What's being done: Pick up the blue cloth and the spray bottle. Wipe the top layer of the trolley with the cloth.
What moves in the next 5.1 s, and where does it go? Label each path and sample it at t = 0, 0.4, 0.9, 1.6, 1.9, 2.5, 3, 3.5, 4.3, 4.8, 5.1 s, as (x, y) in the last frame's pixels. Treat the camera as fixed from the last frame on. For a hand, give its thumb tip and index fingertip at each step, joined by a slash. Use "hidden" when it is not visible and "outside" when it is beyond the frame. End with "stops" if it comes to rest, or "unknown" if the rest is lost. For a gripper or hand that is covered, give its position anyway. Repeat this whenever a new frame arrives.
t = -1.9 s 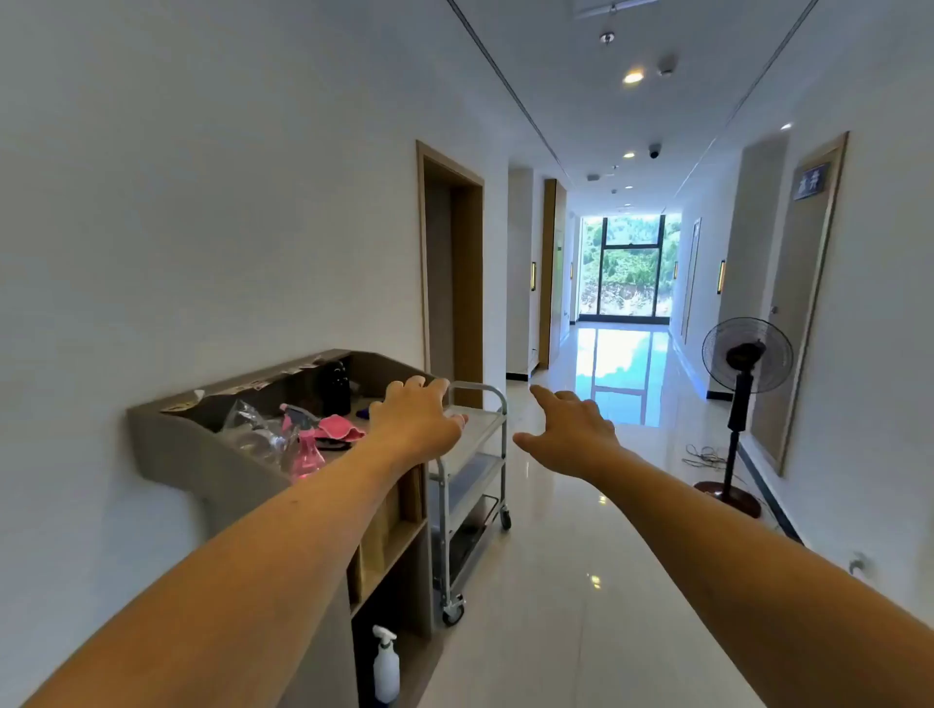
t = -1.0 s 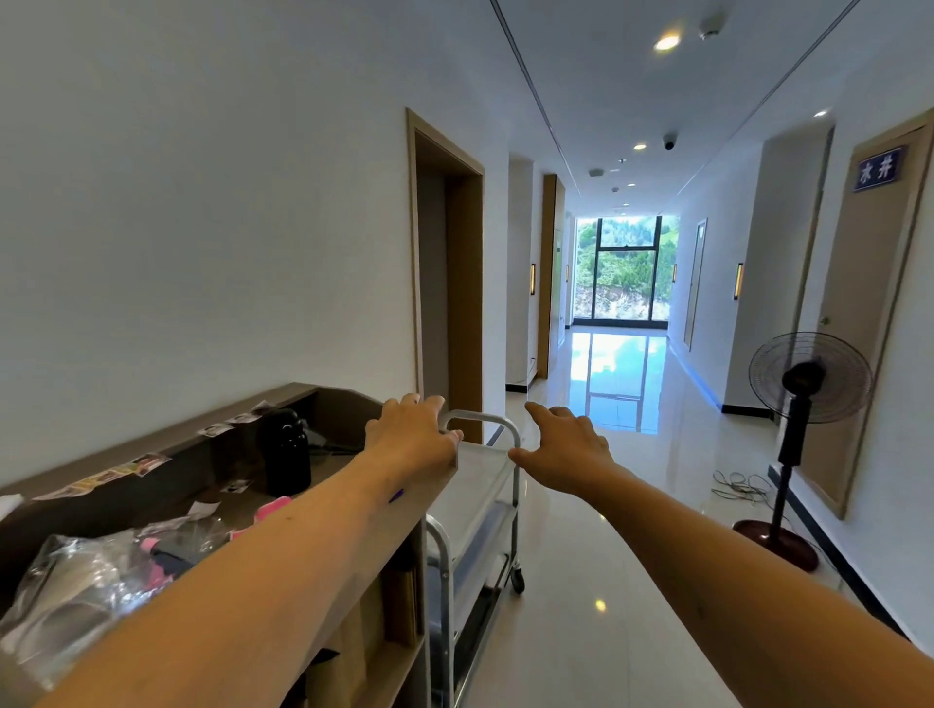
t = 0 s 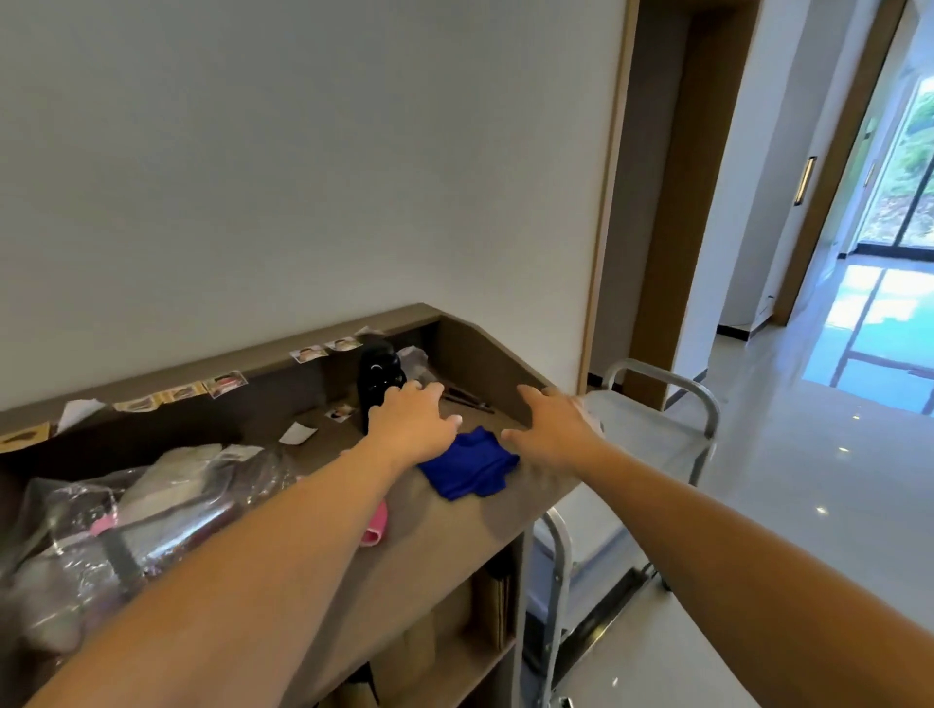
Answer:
blue cloth: (468, 464) (468, 464) (457, 464) (496, 407) (591, 399) (854, 425) (867, 410) (757, 363) (591, 428) (582, 501) (582, 512)
left hand: (461, 414)/(440, 386) (425, 447)/(408, 427) (403, 456)/(391, 432) (445, 382)/(439, 356) (541, 366)/(537, 339) (811, 385)/(796, 361) (835, 373)/(817, 354) (728, 330)/(715, 319) (579, 417)/(556, 419) (580, 491)/(562, 491) (577, 503)/(553, 496)
right hand: (498, 431)/(517, 385) (452, 461)/(465, 424) (430, 467)/(439, 439) (484, 404)/(496, 392) (577, 395)/(594, 376) (859, 414)/(883, 400) (878, 392)/(895, 387) (759, 346)/(770, 341) (598, 414)/(593, 413) (592, 497)/(576, 488) (594, 520)/(571, 509)

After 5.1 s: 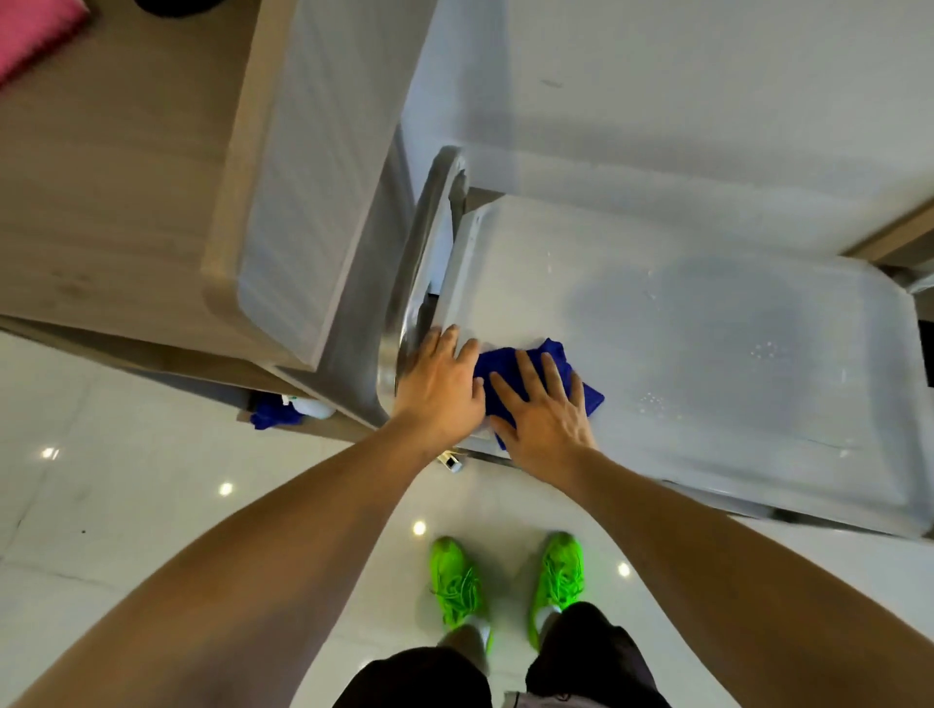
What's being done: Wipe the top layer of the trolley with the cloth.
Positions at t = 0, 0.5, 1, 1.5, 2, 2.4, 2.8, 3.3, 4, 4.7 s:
blue cloth: (533, 385) (534, 359) (530, 264) (522, 242) (534, 375) (579, 429) (631, 405) (653, 285) (654, 277) (688, 433)
left hand: (480, 373)/(474, 332) (484, 333)/(466, 299) (484, 359)/(476, 322) (487, 360)/(477, 322) (480, 353)/(467, 327) (529, 363)/(510, 330) (579, 353)/(573, 323) (587, 354)/(574, 319) (593, 346)/(577, 314) (612, 345)/(591, 308)
right hand: (492, 410)/(497, 369) (491, 377)/(492, 339) (493, 265)/(500, 242) (485, 244)/(494, 221) (495, 377)/(506, 343) (537, 428)/(552, 396) (598, 392)/(619, 362) (619, 275)/(635, 252) (619, 273)/(632, 247) (655, 429)/(663, 402)

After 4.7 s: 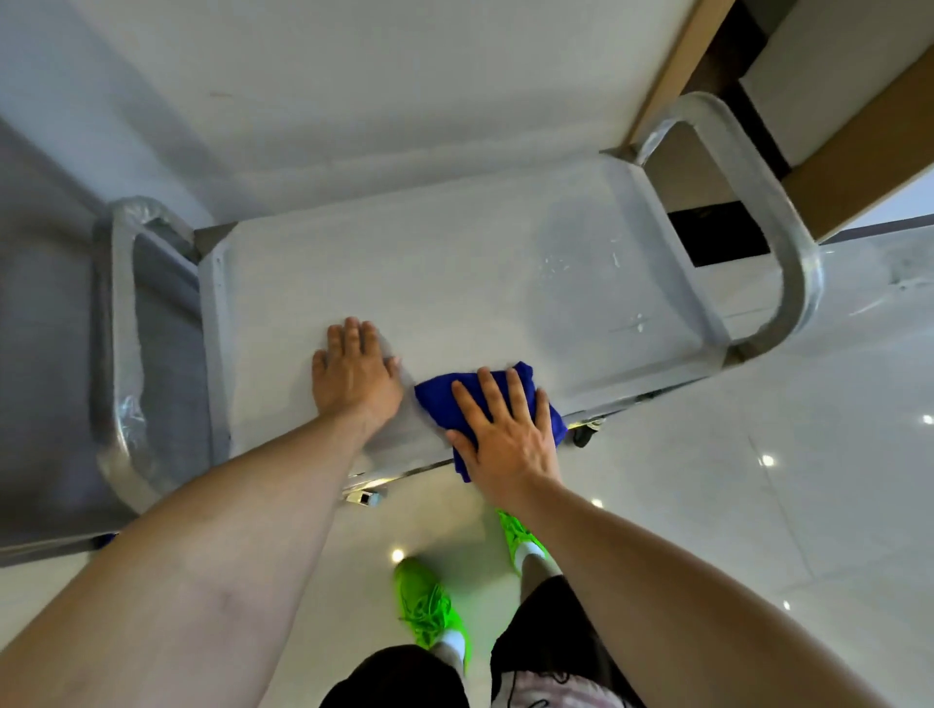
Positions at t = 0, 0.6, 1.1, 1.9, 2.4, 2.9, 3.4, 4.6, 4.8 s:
blue cloth: (490, 413) (556, 320) (511, 203) (563, 313) (616, 380) (656, 341) (611, 218) (384, 252) (299, 275)
left hand: (392, 351)/(364, 319) (490, 304)/(468, 287) (492, 308)/(463, 284) (492, 318)/(464, 292) (491, 324)/(462, 296) (580, 315)/(555, 285) (577, 321)/(552, 291) (317, 341)/(278, 317) (258, 384)/(218, 369)
right hand: (453, 425)/(464, 389) (523, 326)/(525, 292) (482, 206)/(485, 179) (529, 318)/(535, 285) (585, 384)/(587, 348) (626, 336)/(628, 309) (582, 212)/(594, 188) (341, 256)/(354, 224) (253, 286)/(262, 252)

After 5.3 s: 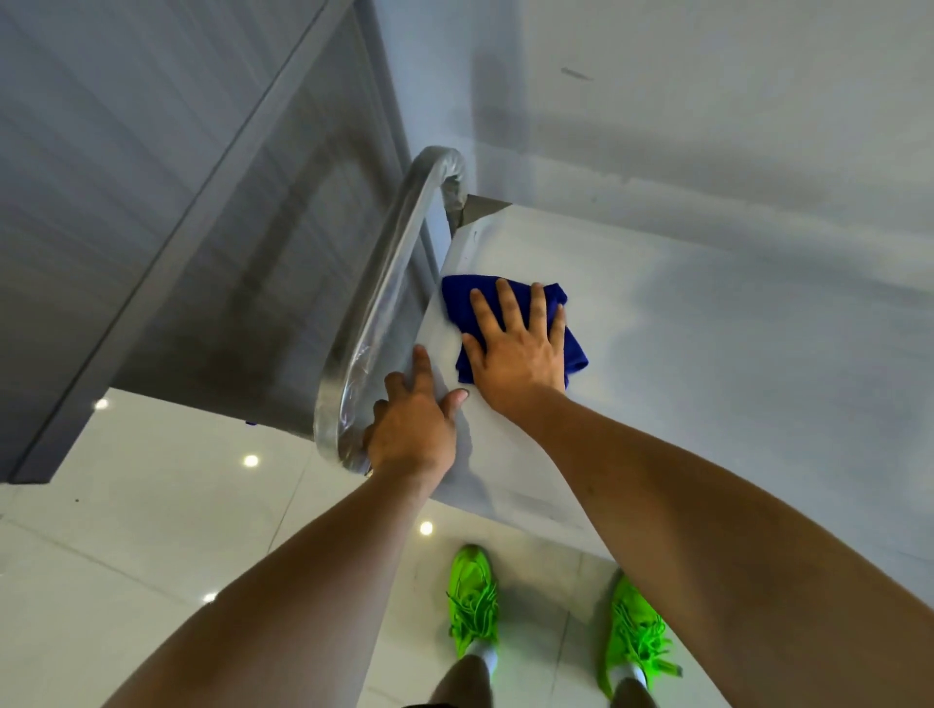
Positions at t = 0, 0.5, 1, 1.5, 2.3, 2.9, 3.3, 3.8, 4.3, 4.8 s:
blue cloth: (511, 326) (637, 361) (874, 411) outside (620, 416) (513, 457) (696, 506) outside outside (663, 702)
left hand: (461, 384)/(415, 343) (616, 429)/(583, 370) (783, 491)/(737, 413) (785, 490)/(740, 412) (497, 405)/(469, 354) (492, 394)/(467, 341) (648, 444)/(620, 383) (845, 556)/(807, 481) (777, 635)/(747, 547) (526, 679)/(501, 600)
right hand: (470, 330)/(480, 291) (598, 359)/(612, 319) (837, 395)/(860, 359) outside (575, 404)/(599, 365) (455, 476)/(468, 413) (658, 508)/(666, 455) outside outside outside/(683, 669)

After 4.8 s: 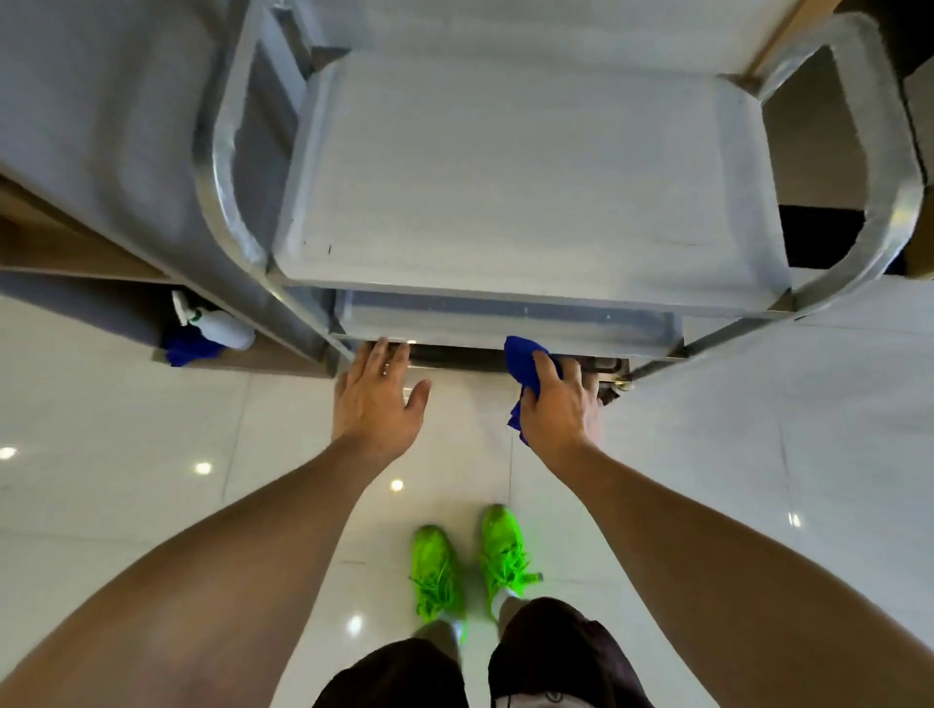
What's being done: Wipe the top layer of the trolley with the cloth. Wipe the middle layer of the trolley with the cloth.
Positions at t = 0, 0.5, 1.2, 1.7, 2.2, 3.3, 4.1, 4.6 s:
blue cloth: (530, 377) (437, 346) (409, 296) (392, 220) (391, 198) (447, 326) (455, 239) (449, 197)
left hand: (423, 376)/(399, 339) (396, 358)/(377, 331) (371, 300)/(364, 283) (368, 298)/(363, 287) (368, 296)/(364, 291) (393, 297)/(385, 278) (415, 288)/(406, 270) (415, 287)/(404, 271)
right hand: (531, 389)/(540, 352) (442, 356)/(439, 327) (381, 303)/(375, 276) (368, 227)/(370, 204) (367, 207)/(371, 183) (424, 328)/(424, 301) (429, 241)/(438, 218) (425, 201)/(434, 181)

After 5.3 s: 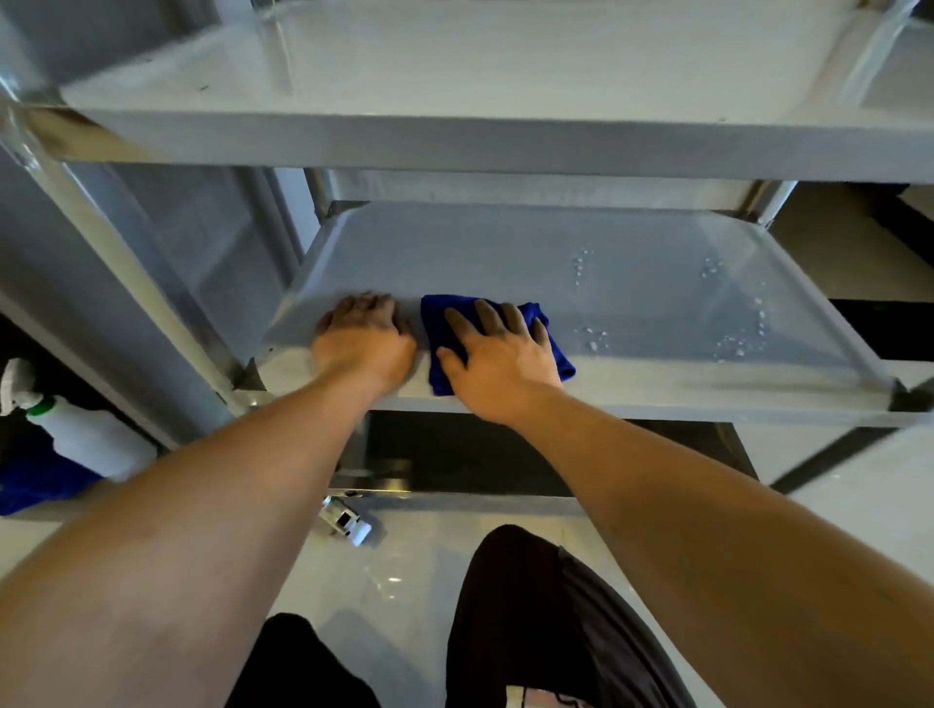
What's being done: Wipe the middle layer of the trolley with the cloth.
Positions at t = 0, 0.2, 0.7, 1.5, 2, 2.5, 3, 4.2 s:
blue cloth: (489, 342) (533, 364) (607, 357) (585, 258) (581, 233) (621, 328) (667, 380) (731, 263)
left hand: (399, 313)/(393, 318) (407, 310)/(392, 331) (529, 320)/(521, 283) (537, 326)/(518, 293) (538, 326)/(519, 295) (530, 330)/(511, 296) (582, 316)/(555, 298) (655, 349)/(639, 315)
right hand: (446, 344)/(450, 307) (489, 363)/(491, 325) (563, 348)/(571, 314) (545, 253)/(562, 235) (546, 229)/(561, 215) (575, 328)/(586, 297) (628, 371)/(636, 336) (695, 254)/(713, 246)

